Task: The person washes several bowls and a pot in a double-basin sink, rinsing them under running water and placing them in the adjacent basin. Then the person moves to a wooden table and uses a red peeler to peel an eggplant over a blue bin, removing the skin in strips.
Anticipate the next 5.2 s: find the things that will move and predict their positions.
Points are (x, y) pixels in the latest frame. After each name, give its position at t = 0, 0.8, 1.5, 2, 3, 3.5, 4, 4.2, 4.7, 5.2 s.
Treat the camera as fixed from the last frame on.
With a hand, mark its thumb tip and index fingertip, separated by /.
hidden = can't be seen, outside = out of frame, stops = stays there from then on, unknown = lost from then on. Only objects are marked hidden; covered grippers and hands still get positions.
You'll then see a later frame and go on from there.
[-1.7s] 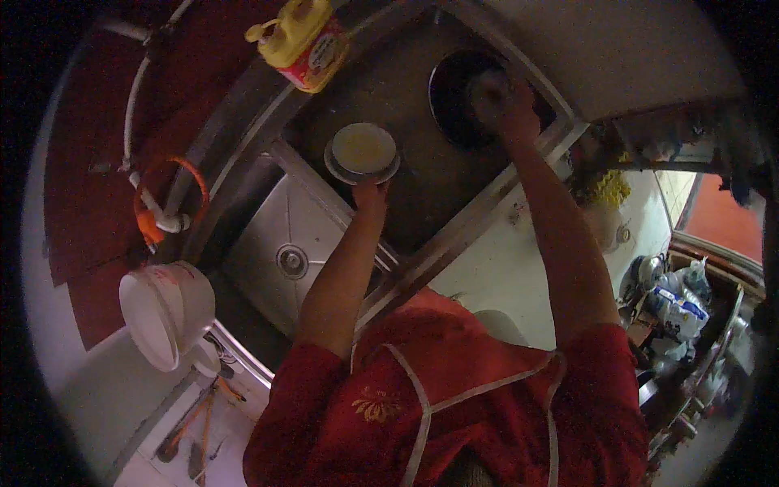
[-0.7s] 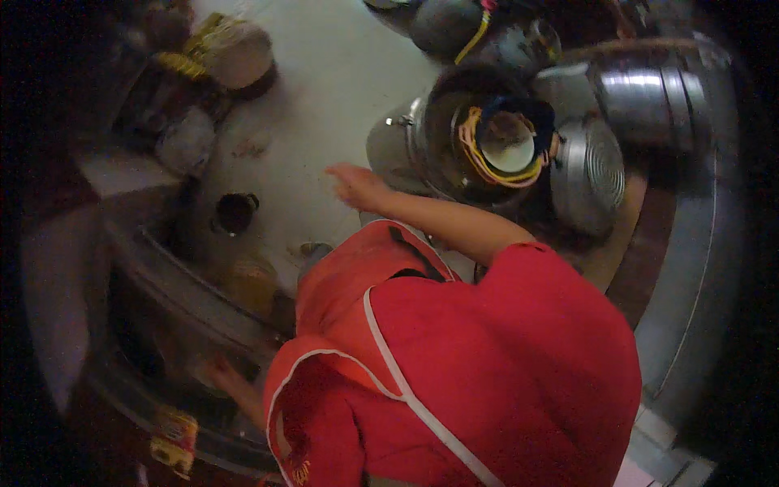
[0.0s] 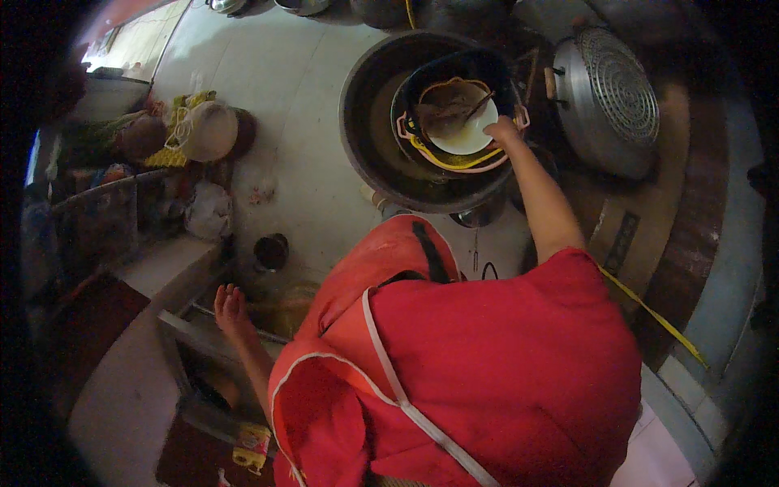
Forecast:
large plain white bowl: (463, 122) (508, 112) (276, 230) (251, 412) (278, 431) (270, 418) (263, 424) (252, 421) (251, 435) (258, 440)
gray dishcloth: hidden hidden hidden hidden hidden (276, 378) (281, 376) (269, 397) (265, 405) (258, 385)
left hand: (227, 297)/(220, 287) (266, 283)/(262, 273) (268, 282)/(273, 265) (271, 383)/(266, 372) (291, 397)/(294, 394) (287, 386)/(295, 383) (283, 395)/(292, 388) (277, 386)/(279, 384) (280, 407)/(281, 402) (284, 412)/(285, 407)
right hand: (483, 128)/(491, 122) (538, 107)/(544, 95) (342, 178)/(335, 172) (249, 360)/(250, 353) (266, 382)/(257, 381) (275, 376)/(271, 376) (281, 373)/(283, 380) (269, 394)/(273, 405) (267, 405)/(267, 404) (262, 392)/(262, 385)

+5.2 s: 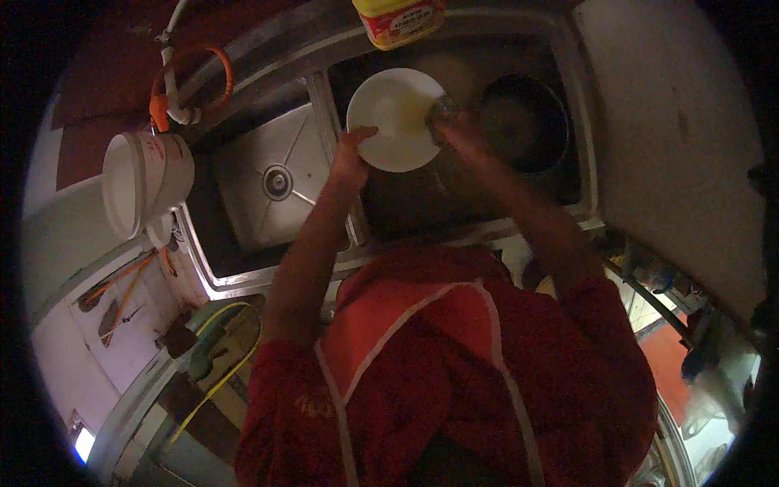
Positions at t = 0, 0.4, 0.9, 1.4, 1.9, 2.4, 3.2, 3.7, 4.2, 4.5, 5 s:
large plain white bowl: (398, 119) (414, 137) (398, 119) (416, 143) (403, 152) (396, 152) (414, 154) (398, 135) (404, 154) (423, 154) (418, 154)
gray dishcloth: (439, 117) (399, 93) (423, 143) (393, 146) (408, 176) hidden hidden (432, 145) (411, 145) (395, 145) (411, 124)
left hand: (372, 127)/(374, 115) (381, 122)/(386, 110) (375, 116)/(370, 103) (380, 137)/(387, 131) (375, 141)/(384, 136) (371, 145)/(369, 138) (411, 194)/(414, 176) (404, 176)/(405, 163) (398, 177)/(394, 171) (398, 160)/(395, 144) (391, 146)/(389, 135)
right hand: (428, 117)/(432, 109) (404, 100)/(408, 78) (410, 147)/(417, 135) (396, 161)/(394, 138) (402, 170)/(403, 148) (429, 152)/(428, 141) (408, 99)/(397, 88) (433, 137)/(427, 134) (444, 150)/(443, 141) (413, 160)/(401, 150) (416, 123)/(409, 106)

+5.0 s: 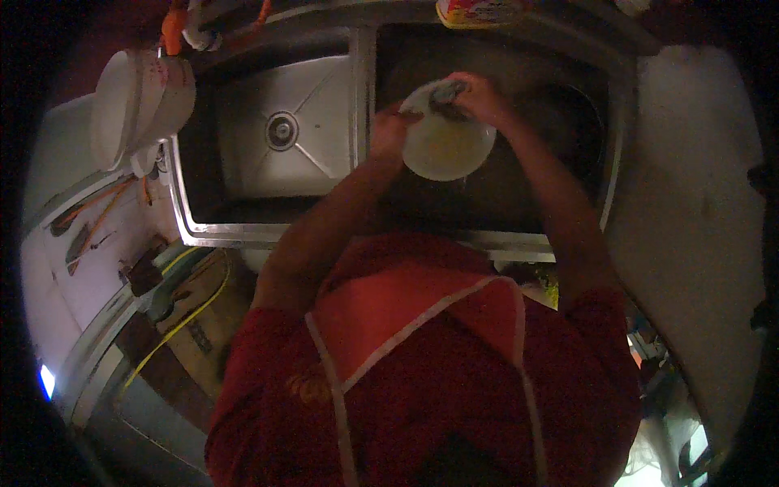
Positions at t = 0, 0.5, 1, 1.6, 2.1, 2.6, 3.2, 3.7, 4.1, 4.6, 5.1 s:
large plain white bowl: (447, 131) (433, 106) (428, 118) (439, 130) (444, 133) (437, 91) (441, 94) (420, 95) (427, 101) (452, 123) (459, 108)
gray dishcloth: (447, 99) (435, 155) (405, 132) (445, 112) (415, 92) (436, 118) (446, 116) (448, 132) (450, 145) (486, 100) hidden
left hand: (422, 115)/(421, 103) (416, 96)/(408, 84) (404, 99)/(411, 98) (412, 112)/(415, 101) (418, 106)/(423, 92) (413, 100)/(402, 69) (413, 87)/(414, 71) (390, 94)/(388, 93) (431, 145)/(435, 133) (432, 146)/(454, 148) (444, 148)/(443, 130)
right hand: (453, 99)/(449, 79) (435, 141)/(438, 132) (406, 123)/(405, 113) (434, 107)/(430, 94) (432, 93)/(418, 77) (431, 136)/(437, 109) (445, 119)/(461, 100) (450, 130)/(451, 117) (455, 151)/(450, 136) (488, 59)/(474, 49) (497, 111)/(478, 102)

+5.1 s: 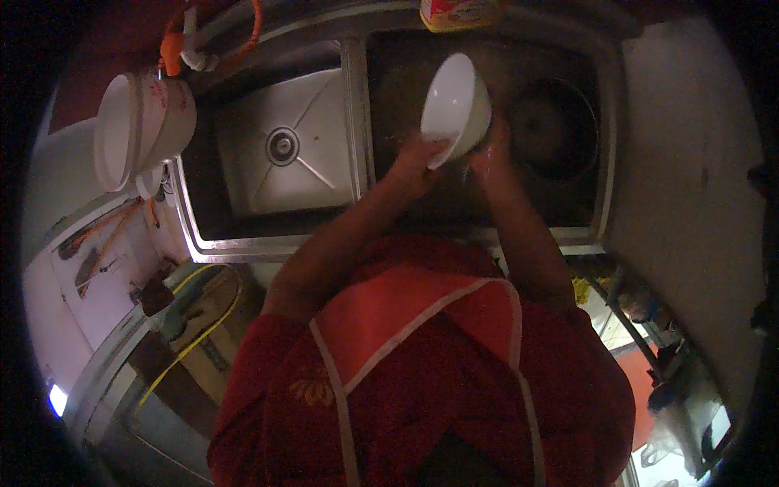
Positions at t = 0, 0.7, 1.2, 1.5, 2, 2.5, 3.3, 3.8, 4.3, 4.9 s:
large plain white bowl: (455, 110) (332, 99) (314, 139) (306, 129) (302, 123) stops
small white bowl with blue pattern: hidden hidden hidden hidden hidden (419, 153) (425, 158) (445, 160) (442, 138) (435, 136)
gray dishcloth: hidden hidden hidden hidden (430, 141) (451, 153) (427, 144) (428, 139) (442, 96) (432, 99)
left hand: (444, 149)/(442, 133) (323, 127)/(315, 123) (315, 159)/(303, 166) (310, 159)/(296, 157) (426, 159)/(415, 135) (399, 139)/(400, 138) (408, 142)/(406, 139) (429, 165)/(434, 141) (413, 119)/(415, 97) (424, 120)/(435, 86)
right hand: (492, 109)/(473, 103) (427, 117)/(429, 99) (419, 120)/(422, 113) (440, 141)/(443, 128) (446, 152)/(445, 132) (454, 155)/(451, 144) (422, 147)/(426, 136) (430, 142)/(421, 123) (439, 110)/(435, 83) (448, 108)/(444, 91)

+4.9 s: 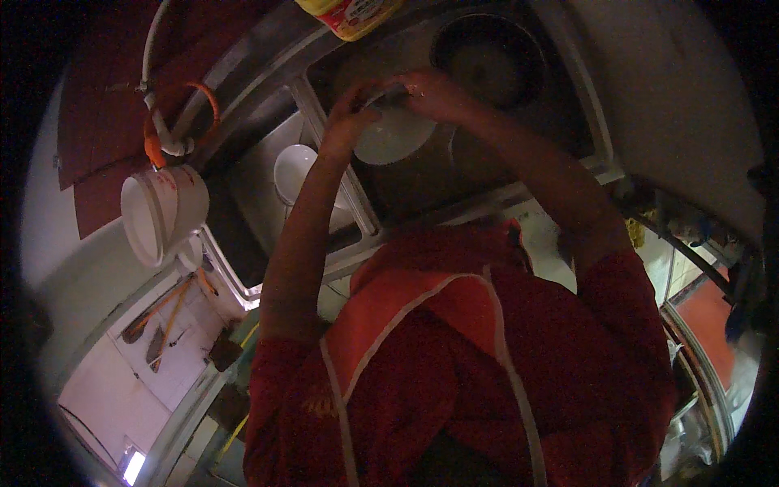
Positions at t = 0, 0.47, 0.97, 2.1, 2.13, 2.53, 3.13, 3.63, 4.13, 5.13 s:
small white bowl with blue pattern: (393, 125) (401, 91) (400, 139) (386, 127) (386, 130) (405, 114) (393, 110) (392, 113) (414, 103) (400, 125)
gray dishcloth: (388, 95) (405, 121) (414, 109) (363, 103) (364, 98) hidden hidden hidden (382, 81) (381, 100)
left hand: (374, 116)/(373, 83) (382, 95)/(362, 77) (386, 121)/(382, 101) (388, 137)/(401, 134) (387, 140)/(401, 138) (404, 143)/(399, 132) (398, 141)/(398, 134) (394, 136)/(405, 129) (405, 135)/(413, 135) (385, 139)/(373, 127)
right hand: (405, 97)/(395, 83) (396, 140)/(401, 104) (405, 113)/(405, 98) (383, 130)/(370, 106) (379, 116)/(368, 91) (425, 87)/(410, 90) (417, 151)/(412, 135) (421, 157)/(402, 141) (413, 63)/(412, 69) (452, 107)/(447, 97)

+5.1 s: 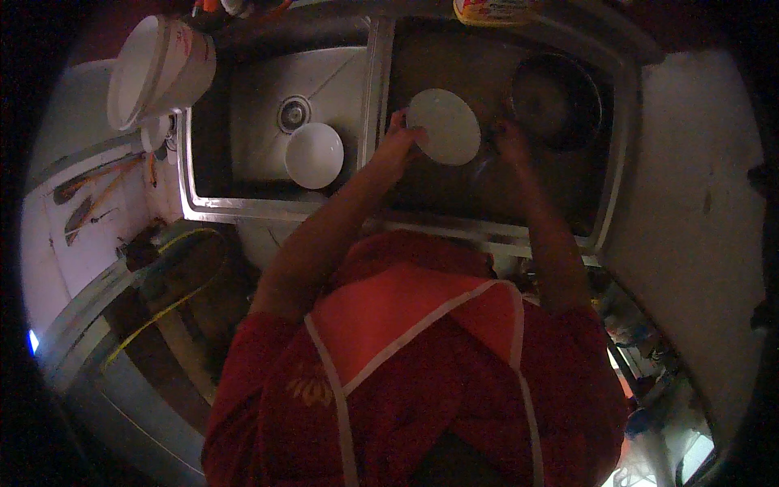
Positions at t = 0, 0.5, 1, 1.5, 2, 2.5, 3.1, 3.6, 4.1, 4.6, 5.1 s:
small white bowl with blue pattern: (443, 127) (459, 147) (462, 83) (464, 100) (430, 109) (264, 155) (258, 179) (253, 203) stops
dark pot with golden exterior: (555, 101) (555, 101) (555, 101) (555, 101) (555, 101) (555, 101) (555, 101) (448, 218) (428, 200) (440, 219) (444, 213)
gray dishcloth: (443, 95) (436, 103) (494, 103) (507, 94) hidden hidden (472, 247) (416, 223) hidden hidden hidden
left hand: (424, 132)/(414, 112) (445, 121)/(440, 107) (467, 96)/(456, 66) (475, 119)/(467, 85) (459, 121)/(438, 86) (285, 170)/(291, 157) (288, 190)/(289, 184) (400, 241)/(395, 210) (369, 224)/(351, 188) (383, 221)/(357, 194) (403, 216)/(379, 197)
right hand: (486, 134)/(486, 123) (441, 117)/(419, 85) (485, 98)/(485, 93) (492, 111)/(492, 101) (481, 157)/(486, 144) (497, 226)/(502, 205) (470, 266)/(481, 252) (406, 250)/(406, 226) (439, 215)/(443, 193) (399, 240)/(393, 222) (405, 223)/(406, 208)

